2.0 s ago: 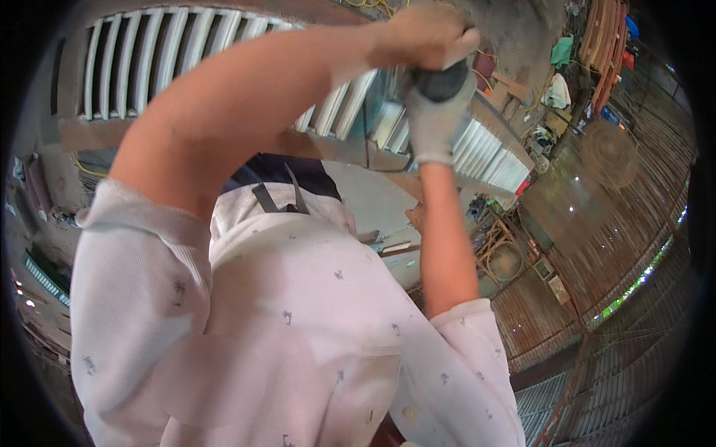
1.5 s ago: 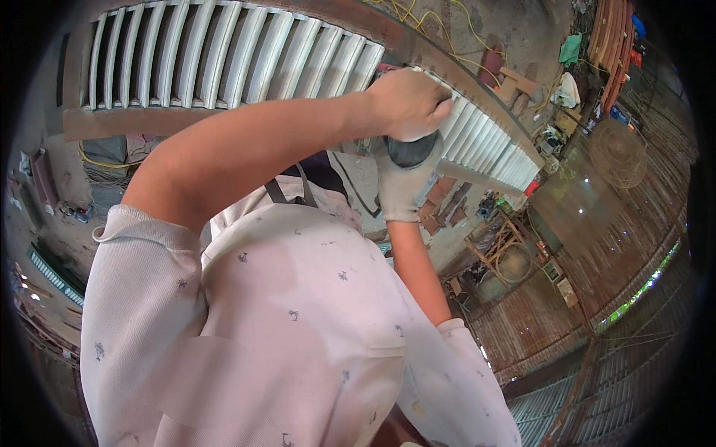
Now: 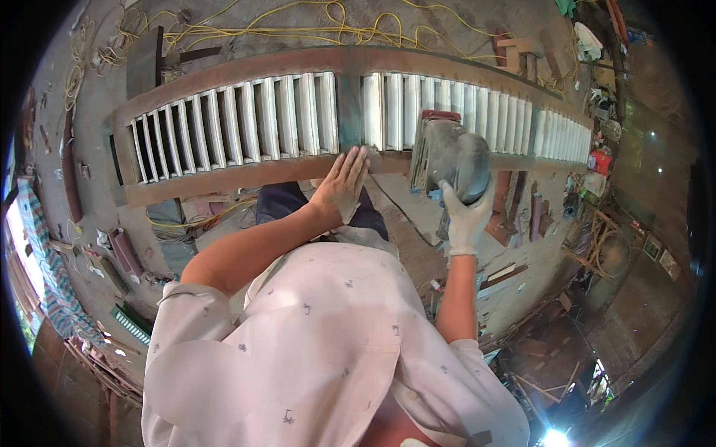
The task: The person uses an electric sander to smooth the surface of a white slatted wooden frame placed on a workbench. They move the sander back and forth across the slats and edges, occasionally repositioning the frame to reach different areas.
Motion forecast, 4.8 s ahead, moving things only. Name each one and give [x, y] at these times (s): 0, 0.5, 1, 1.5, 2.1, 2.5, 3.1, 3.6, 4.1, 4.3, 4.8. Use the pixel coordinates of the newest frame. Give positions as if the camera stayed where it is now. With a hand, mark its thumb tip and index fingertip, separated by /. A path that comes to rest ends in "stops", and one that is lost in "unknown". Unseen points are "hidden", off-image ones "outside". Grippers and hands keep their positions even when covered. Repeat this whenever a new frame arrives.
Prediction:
dark grey electric sander: [450, 156] [363, 135] [312, 46] [152, 84] [149, 84] [142, 91] [147, 89] [121, 101] [248, 53] [292, 47] [294, 45]
left hand: [358, 202]/[366, 162] [291, 188]/[286, 191] [175, 168]/[165, 165] [143, 191]/[147, 206] [144, 187]/[147, 202] [144, 185]/[146, 199] [141, 188]/[143, 203] [142, 188]/[145, 204] [139, 191]/[144, 204] [138, 193]/[145, 205] [138, 193]/[142, 211]
right hand: [444, 183]/[476, 166] [346, 163]/[392, 130] [337, 59]/[325, 16] [159, 97]/[158, 63] [154, 96]/[158, 60] [143, 97]/[131, 72] [147, 92]/[133, 70] [119, 113]/[111, 84] [267, 63]/[254, 35] [314, 59]/[301, 29] [311, 58]/[304, 26]

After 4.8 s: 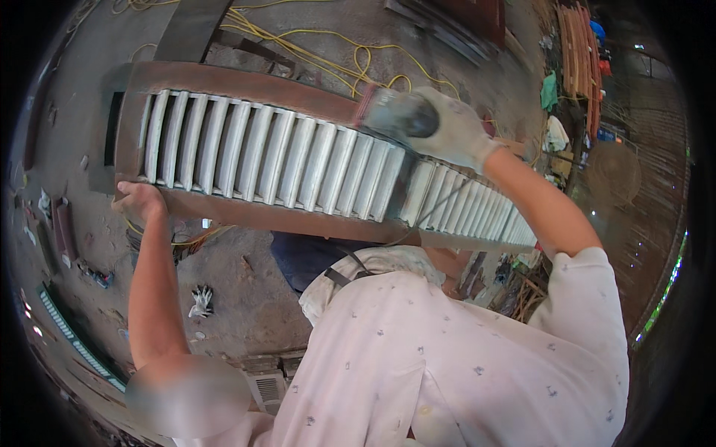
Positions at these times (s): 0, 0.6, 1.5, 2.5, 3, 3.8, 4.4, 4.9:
dark grey electric sander: [398, 115] [305, 82] [153, 55] [108, 132] [122, 92] [179, 54] [201, 67] [327, 87]
left hand: [123, 182]/[118, 204] [127, 182]/[124, 197] [129, 172]/[114, 188] [117, 139]/[91, 139] [131, 106]/[101, 90] [162, 75]/[162, 36] [180, 80]/[178, 42] [299, 98]/[303, 56]
right hand: [413, 138]/[413, 102] [325, 100]/[324, 59] [154, 68]/[160, 22] [126, 90]/[121, 89] [143, 52]/[144, 49] [216, 49]/[216, 42] [236, 72]/[238, 62] [356, 107]/[352, 87]

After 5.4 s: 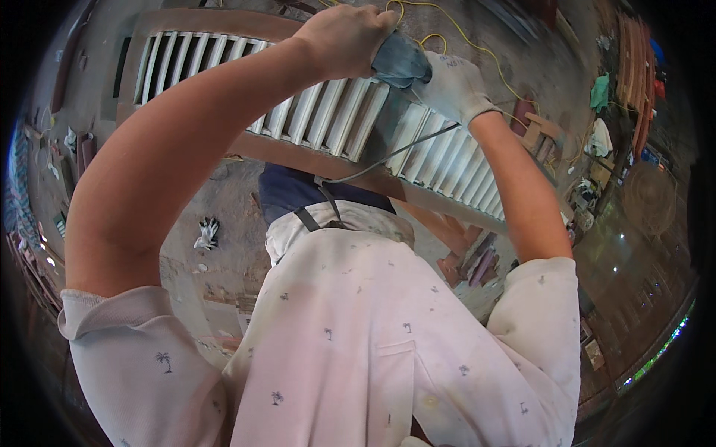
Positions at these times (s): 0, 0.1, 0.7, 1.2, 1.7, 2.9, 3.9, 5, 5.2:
dark grey electric sander: [399, 61] [410, 67] [412, 64] [218, 2] [119, 41] outside [440, 77] [112, 53] [99, 95]
left hand: [371, 64]/[379, 26] [378, 69]/[387, 33] [379, 57]/[391, 31] [194, 21]/outside [120, 59]/[100, 49] [185, 11]/outside [410, 76]/[423, 44] [104, 73]/[93, 46] [96, 112]/[85, 85]
right hand: [418, 83]/[422, 66] [424, 87]/[430, 70] [425, 81]/[434, 72] [245, 9]/[258, 0] [140, 16]/[146, 11] outside [448, 87]/[456, 80] [127, 44]/[137, 32] [113, 88]/[122, 74]

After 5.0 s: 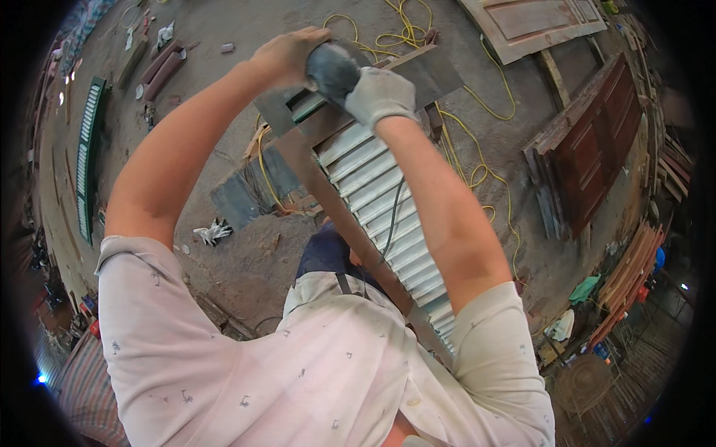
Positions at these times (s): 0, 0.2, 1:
dark grey electric sander: [335, 74] [289, 92] [316, 225]
left hand: [311, 79]/[326, 40] [269, 98]/[284, 62] [297, 225]/[314, 202]
right hand: [357, 90]/[364, 84] [313, 110]/[323, 102] [324, 254]/[336, 239]

